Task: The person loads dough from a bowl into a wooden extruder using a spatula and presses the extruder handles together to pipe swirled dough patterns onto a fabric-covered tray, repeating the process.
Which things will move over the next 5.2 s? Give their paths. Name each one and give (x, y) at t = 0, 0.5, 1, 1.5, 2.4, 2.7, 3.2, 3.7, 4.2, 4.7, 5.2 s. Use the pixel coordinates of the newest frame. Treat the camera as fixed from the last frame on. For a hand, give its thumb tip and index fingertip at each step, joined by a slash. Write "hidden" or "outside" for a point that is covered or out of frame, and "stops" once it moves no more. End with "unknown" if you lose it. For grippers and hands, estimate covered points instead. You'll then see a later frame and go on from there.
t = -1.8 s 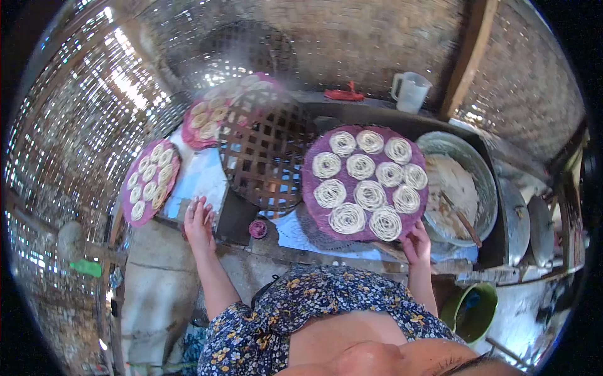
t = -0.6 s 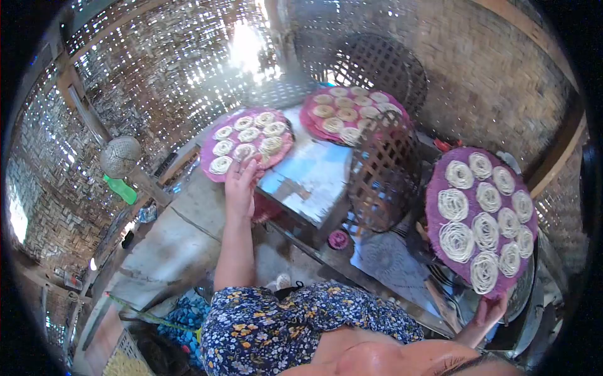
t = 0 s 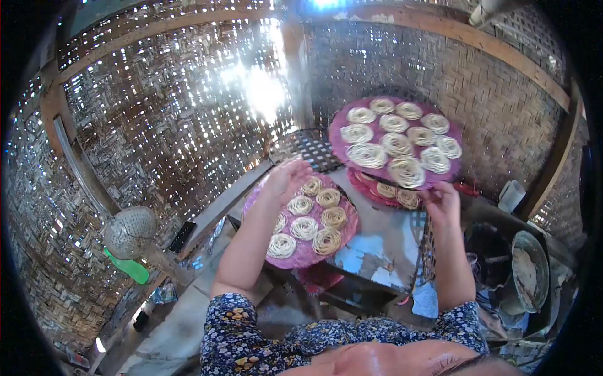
pink mat with dough swirls: (396, 141) (333, 122) (315, 138) (312, 149) (312, 151) (313, 149) (314, 147) (310, 150) stops
dark woven bamboo tray: (394, 148) (332, 134) (338, 140) (355, 139) (383, 101) (383, 91) (374, 89) (372, 91) (377, 88) (461, 164) (514, 228)
left hand: (298, 160)/(303, 159) (290, 136)/(287, 133) (276, 151)/(273, 148) (276, 158)/(272, 155) (274, 160)/(270, 159) (275, 156)/(271, 156) (276, 150)/(273, 148) (270, 153)/(267, 152) (265, 146)/(254, 144) (221, 150)/(213, 135) (260, 269)/(278, 248)
right hand: (436, 183)/(439, 180) (355, 138)/(356, 135) (352, 146)/(354, 140) (369, 146)/(372, 138) (389, 122)/(393, 114) (390, 114)/(395, 105) (386, 113)/(391, 104) (385, 115)/(390, 105) (397, 105)/(403, 96) (508, 235)/(510, 216) (520, 291)/(525, 283)

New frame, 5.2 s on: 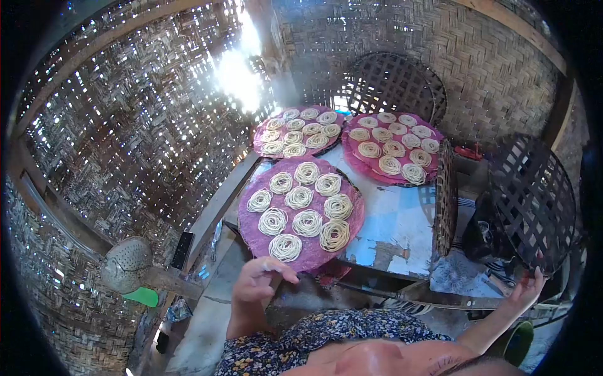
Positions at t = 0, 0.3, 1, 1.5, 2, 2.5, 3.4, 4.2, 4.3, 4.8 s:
dark woven bamboo tray: (530, 203) (538, 221) (520, 226) (499, 225) stops
pink printed fabric mat: hidden hidden hidden hidden hidden hidden (401, 308) (542, 236) (544, 223) (510, 220)
stack of pink fabric mats: (332, 274) (332, 274) (332, 274) (332, 274) (332, 274) (335, 272) (358, 279) hidden hidden hidden
left hand: (267, 296)/(283, 267) (333, 308)/(349, 282) (441, 270)/(446, 251) (437, 263)/(440, 244) (320, 293)/(312, 289) (349, 287)/(341, 283) (361, 290)/(350, 282) (352, 258)/(334, 261) (360, 266)/(341, 272) (480, 261)/(475, 249)
right hand: (538, 269)/(542, 261) (541, 275)/(548, 267) (534, 272)/(542, 258) (517, 267)/(525, 254) (524, 281)/(529, 276) (513, 275)/(518, 264) (421, 316)/(420, 311) (560, 260)/(560, 253) (557, 253)/(557, 246) (526, 226)/(527, 219)

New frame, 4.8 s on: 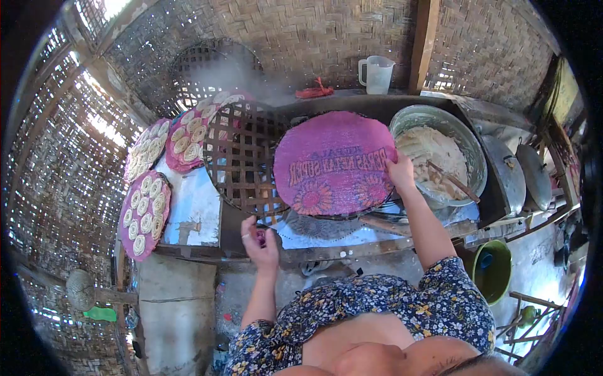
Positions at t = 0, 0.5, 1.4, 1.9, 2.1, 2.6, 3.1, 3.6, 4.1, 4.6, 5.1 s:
wooden extruder handle with metal barrel: (386, 227) (386, 227) (414, 240) (413, 161) (400, 162) (384, 172) (388, 165) (386, 173) (390, 163) (383, 161) (369, 161)
wooden extruder handle with plunger: (388, 224) (388, 224) (418, 234) (428, 144) (410, 144) (387, 156) (398, 149) (397, 157) (403, 153) (395, 150) (382, 150)
left hand: (268, 231)/(249, 220) (287, 196)/(267, 187) (252, 193)/(234, 194) (336, 94)/(381, 76) (311, 99)/(349, 76) (291, 130)/(315, 108) (285, 121)/(315, 94) (283, 120)/(318, 93) (335, 95)/(365, 80) (304, 93)/(342, 72) (367, 136)/(368, 139)
right hand: (387, 159)/(392, 149) (413, 161)/(426, 146) (449, 256)/(449, 238) (471, 166)/(445, 185) (446, 147)/(435, 174) (420, 154)/(425, 177) (438, 153)/(442, 168) (441, 161)/(438, 167) (448, 161)/(445, 163) (435, 159)/(432, 157) (426, 159)/(424, 159)

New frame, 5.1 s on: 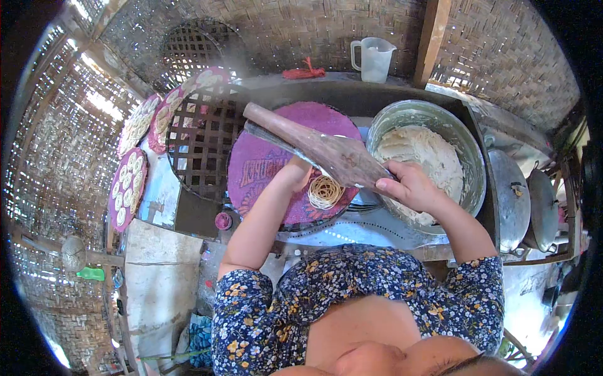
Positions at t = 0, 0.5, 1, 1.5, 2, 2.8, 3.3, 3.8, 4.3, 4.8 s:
wooden extruder handle with metal barrel: (320, 167) (329, 154) (363, 122) (320, 142) (401, 167) (362, 166) (389, 163) (384, 155) (270, 112) (284, 119)
wooden extruder handle with plunger: (339, 156) (344, 140) (385, 119) (343, 134) (426, 178) (506, 223) (507, 226) (505, 229) (500, 232) (496, 211)
left hand: (320, 138)/(328, 139) (308, 148)/(323, 154) (305, 202)/(294, 178) (340, 150)/(324, 133) (383, 191)/(384, 180) (374, 173)/(378, 155) (402, 162)/(401, 140) (384, 126)/(395, 136) (248, 96)/(289, 81) (265, 104)/(303, 95)
right hand: (377, 185)/(385, 179) (375, 170)/(382, 170) (412, 156)/(410, 162) (380, 170)/(376, 134) (416, 199)/(428, 150) (540, 192)/(549, 166) (541, 202)/(548, 177) (537, 206)/(544, 182) (533, 203)/(542, 181) (542, 200)/(551, 185)

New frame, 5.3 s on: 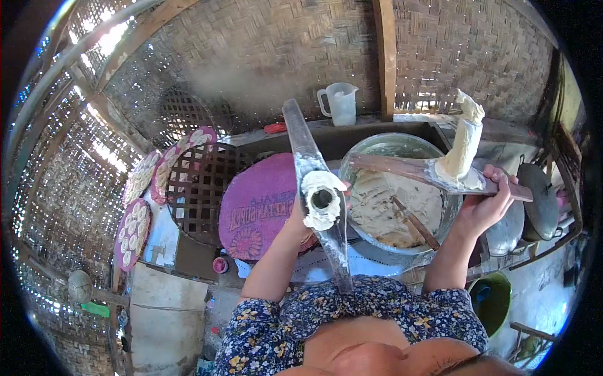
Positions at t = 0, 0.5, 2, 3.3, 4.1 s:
wooden extruder handle with metal barrel: (320, 197) (314, 189) (299, 185) (210, 211) (178, 250)
wooden extruder handle with plunger: (450, 175) (410, 165) (385, 149) (294, 203) (255, 254)
wooden spatula: (415, 222) (415, 222) (415, 222) (417, 211) (430, 225)
left hand: (332, 192)/(341, 185) (351, 197)/(342, 170) (310, 178)/(316, 165) (220, 214)/(219, 190) (196, 261)/(187, 232)
right hand: (502, 177)/(510, 173) (463, 151)/(462, 149) (389, 202)/(398, 184) (422, 219)/(421, 217) (418, 228)/(423, 227)

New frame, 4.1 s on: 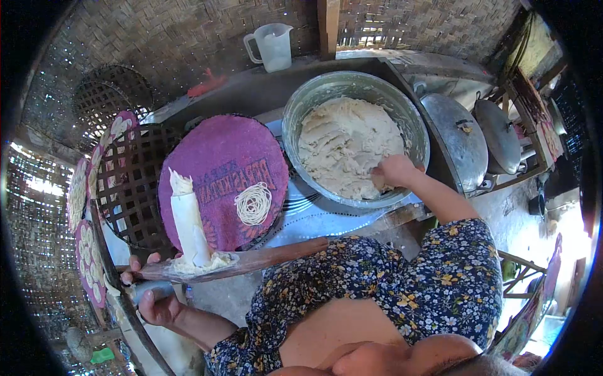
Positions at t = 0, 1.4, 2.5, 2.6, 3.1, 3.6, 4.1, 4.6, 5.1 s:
wooden extruder handle with metal barrel: (127, 299) (306, 147) (287, 144) (282, 141) (313, 147) (274, 131) (313, 143) (319, 150) (303, 144)
wooden extruder handle with plunger: (207, 266) (303, 205) (301, 210) (302, 208) (308, 207) (309, 183) (313, 203) (314, 202) (311, 207)
wooden spatula: (396, 172) (444, 161) (442, 139) (450, 124) (426, 146) (372, 136) (430, 128) (417, 133) (458, 139)
left hand: (150, 301)/(126, 272) (316, 153)/(304, 136) (296, 147)/(292, 126) (293, 146)/(291, 128) (322, 153)/(310, 140) (282, 125)/(292, 115) (318, 154)/(309, 136) (327, 158)/(315, 140) (315, 149)/(309, 134)
right hand: (383, 177)/(387, 174) (382, 161)/(378, 149) (409, 134)/(418, 126) (431, 121)/(442, 104) (368, 159)/(366, 156) (368, 138)/(377, 125) (417, 125)/(434, 119) (368, 154)/(378, 142) (425, 136)/(426, 122)

